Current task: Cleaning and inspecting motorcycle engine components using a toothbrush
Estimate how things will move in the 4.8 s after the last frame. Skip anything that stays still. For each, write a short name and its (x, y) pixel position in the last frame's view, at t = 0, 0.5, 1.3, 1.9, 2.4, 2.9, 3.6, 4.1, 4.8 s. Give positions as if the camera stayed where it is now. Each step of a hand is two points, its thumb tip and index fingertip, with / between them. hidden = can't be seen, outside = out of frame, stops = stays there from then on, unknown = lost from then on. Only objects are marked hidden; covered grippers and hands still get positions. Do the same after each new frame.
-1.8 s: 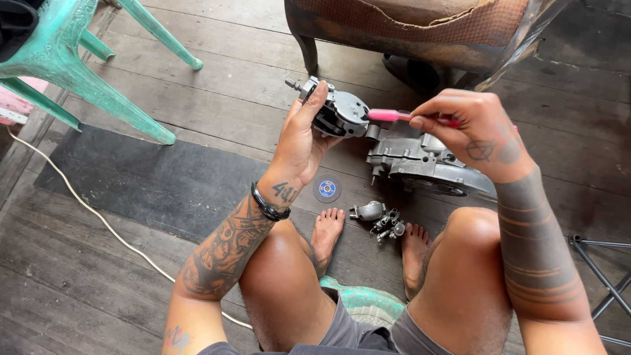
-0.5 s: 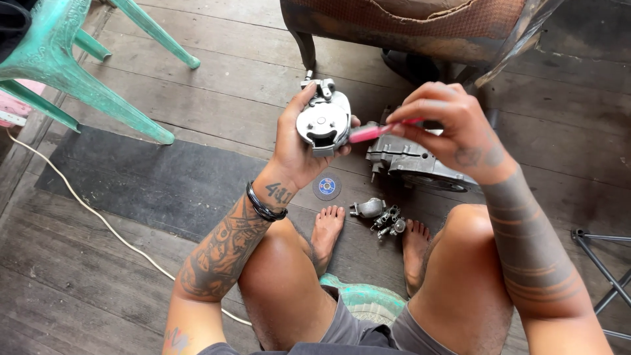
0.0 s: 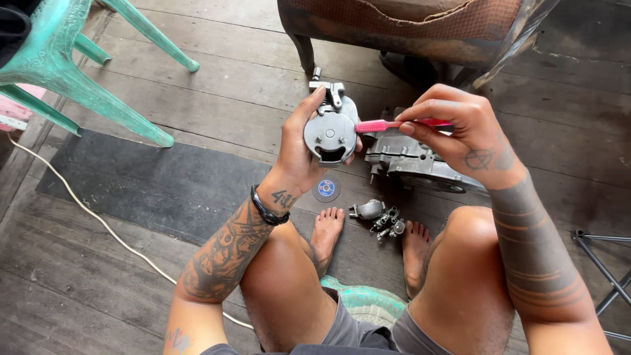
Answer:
silver metal engine part with round plate and spring: (330, 126) (325, 130) (315, 119) (319, 108) (322, 113) (326, 117) (319, 129) (322, 127) (348, 138)
pink and red toothbrush: (402, 124) (396, 131) (381, 135) (385, 133) (392, 138) (395, 142) (385, 154) (396, 157) (425, 154)
left hand: (322, 90)/(349, 111) (318, 94)/(338, 112) (292, 97)/(328, 103) (284, 89)/(313, 90) (311, 107)/(298, 91) (338, 119)/(317, 92) (311, 114)/(305, 94) (327, 122)/(304, 101) (335, 117)/(326, 103)
right hand: (401, 126)/(396, 122) (395, 134)/(389, 132) (379, 141)/(376, 138) (383, 139)/(381, 137) (386, 143)/(386, 140) (384, 148)/(384, 142) (384, 158)/(382, 154) (387, 159)/(387, 155) (420, 157)/(416, 151)

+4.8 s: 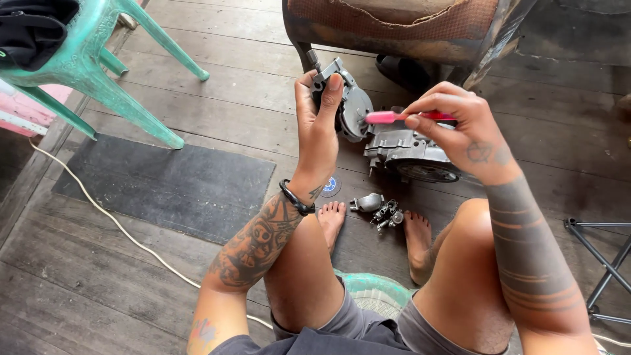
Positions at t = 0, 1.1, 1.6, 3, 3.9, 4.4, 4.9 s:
silver metal engine part with round plate and spring: (345, 104) (377, 83) (372, 87) (362, 85) (356, 74) (357, 84) (361, 85)
pink and red toothbrush: (411, 116) (417, 95) (423, 80) (422, 78) (424, 79) (432, 71) (424, 81)
left hand: (334, 81)/(326, 76) (376, 56)/(370, 52) (372, 57)/(362, 56) (358, 55)/(350, 56) (361, 58)/(344, 51) (333, 51)/(355, 47) (339, 51)/(371, 70)
right hand: (407, 119)/(404, 115) (414, 96)/(413, 90) (420, 81)/(421, 73) (420, 79)/(420, 73) (421, 81)/(420, 76) (428, 70)/(428, 69) (422, 81)/(421, 77)

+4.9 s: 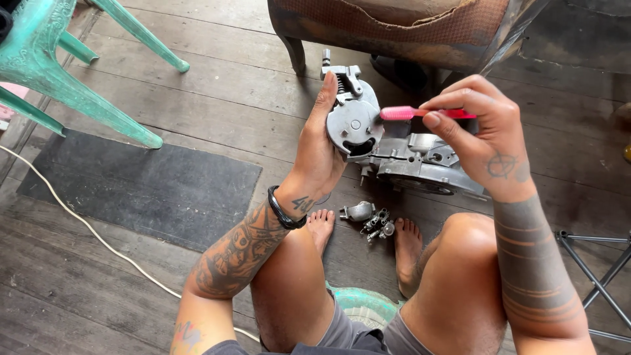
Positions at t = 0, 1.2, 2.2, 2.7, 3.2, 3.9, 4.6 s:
silver metal engine part with round plate and spring: (354, 116) (367, 152) (362, 162) (362, 162) (363, 164) (356, 153) (344, 157)
pink and red toothbrush: (427, 113) (426, 141) (424, 154) (427, 149) (426, 152) (433, 146) (443, 130)
left hand: (328, 77)/(365, 97) (359, 108)/(375, 120) (358, 120)/(359, 131) (357, 123)/(363, 128) (361, 127)/(363, 121) (366, 148)/(355, 119) (363, 180)/(336, 130)
right hand: (424, 114)/(423, 108) (426, 143)/(425, 138) (419, 154)/(422, 144) (425, 148)/(429, 139) (425, 150)/(427, 142) (427, 147)/(433, 139) (441, 129)/(441, 127)

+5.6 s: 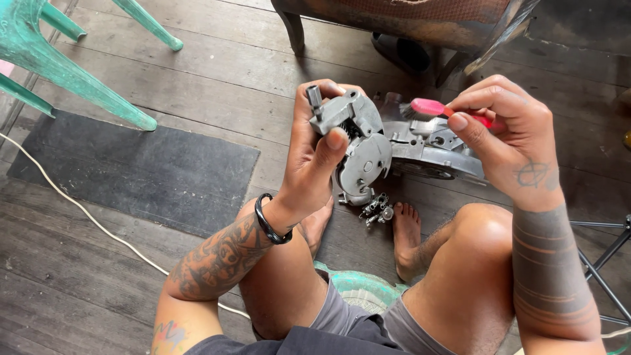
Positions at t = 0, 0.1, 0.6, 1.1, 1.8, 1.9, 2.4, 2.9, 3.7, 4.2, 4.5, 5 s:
silver metal engine part with round plate and spring: (357, 143) (359, 143) (354, 147) (338, 139) (360, 124) (357, 125) (335, 122) (333, 126) (319, 145) (336, 123) (335, 128) (369, 126)
pink and red toothbrush: (456, 114) (454, 115) (461, 114) (416, 129) (404, 129) (397, 136) (364, 156) (361, 158) (348, 178) (363, 156) (359, 156) (441, 89)
left hand: (338, 134)/(340, 98) (334, 121)/(343, 93) (332, 108)/(347, 90) (318, 96)/(332, 97) (340, 82)/(351, 82) (337, 85)/(346, 84) (310, 83)/(324, 84) (311, 83)/(328, 97) (297, 111)/(322, 103) (312, 87)/(332, 93) (319, 90)/(335, 98) (355, 80)/(364, 93)
right hand: (447, 115)/(448, 113) (449, 117)/(448, 115) (459, 128)/(464, 118) (420, 134)/(416, 130) (405, 140)/(398, 127) (403, 147)/(392, 121) (381, 174)/(370, 148) (378, 171)/(367, 159) (358, 185)/(350, 181) (370, 168)/(365, 164) (372, 166)/(364, 160) (448, 102)/(450, 92)

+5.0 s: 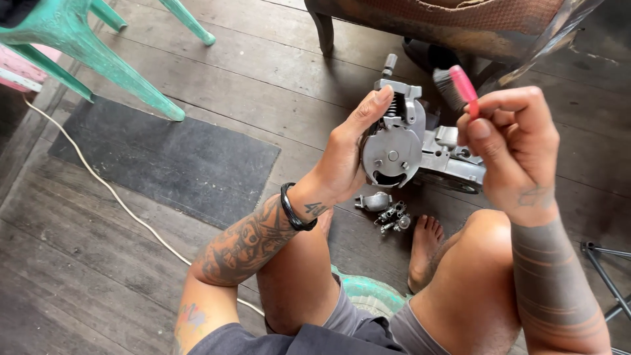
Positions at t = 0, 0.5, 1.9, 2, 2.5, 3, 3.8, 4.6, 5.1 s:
silver metal engine part with round plate and spring: (394, 141) (381, 130) (382, 127) (378, 125) (368, 116) (366, 116) (345, 98) (370, 135) (403, 146)
pink and red toothbrush: (473, 108) (446, 142) (474, 167) (469, 167) (452, 162) (449, 168) (450, 139) (475, 118) (487, 135)
left hand: (383, 94)/(392, 108) (362, 96)/(370, 92) (396, 157)/(354, 115) (394, 151)/(351, 114) (382, 139)/(343, 102) (372, 152)/(342, 81) (296, 70)/(331, 55) (347, 78)/(385, 99) (396, 92)/(428, 132)
right hand: (480, 123)/(483, 112) (404, 163)/(412, 117) (417, 149)/(417, 118) (412, 148)/(413, 116) (405, 140)/(401, 109) (400, 147)/(402, 115) (394, 127)/(402, 90) (472, 117)/(443, 114) (481, 139)/(470, 143)

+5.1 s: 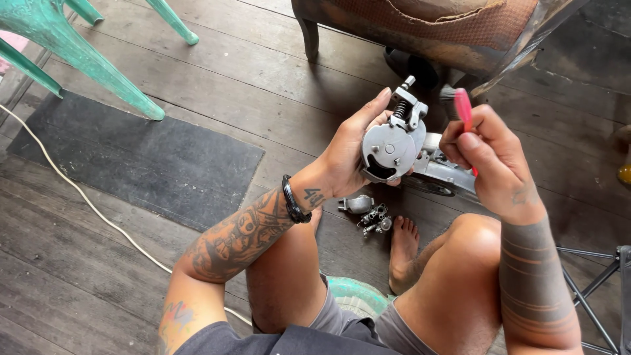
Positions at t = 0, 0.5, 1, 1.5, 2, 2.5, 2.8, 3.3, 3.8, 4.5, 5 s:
silver metal engine part with round plate and spring: (393, 141) (397, 141) (388, 126) (385, 126) (379, 125) (375, 130) (370, 131) (393, 152) (390, 149) (386, 155) (393, 159)
pink and red toothbrush: (469, 131) (453, 150) (452, 137) (415, 147) (401, 158) (394, 167) (391, 166) (418, 171) (408, 173) (403, 186) (406, 187)
left hand: (387, 89)/(416, 129) (399, 96)/(407, 112) (380, 87)/(385, 96) (376, 89)/(376, 85) (367, 91)/(371, 86) (371, 98)/(376, 90) (362, 97)/(368, 94) (398, 117)/(401, 127) (395, 114)/(396, 122) (397, 133)/(390, 126) (403, 134)/(402, 133)
right hand: (464, 135)/(454, 140) (436, 153)/(415, 136) (454, 136)/(433, 150) (422, 152)/(418, 148) (406, 165)/(401, 164) (397, 168)/(391, 173) (396, 168)/(389, 171) (419, 172)/(421, 175) (408, 175)/(425, 176) (403, 190)/(417, 189) (408, 191)/(424, 187)

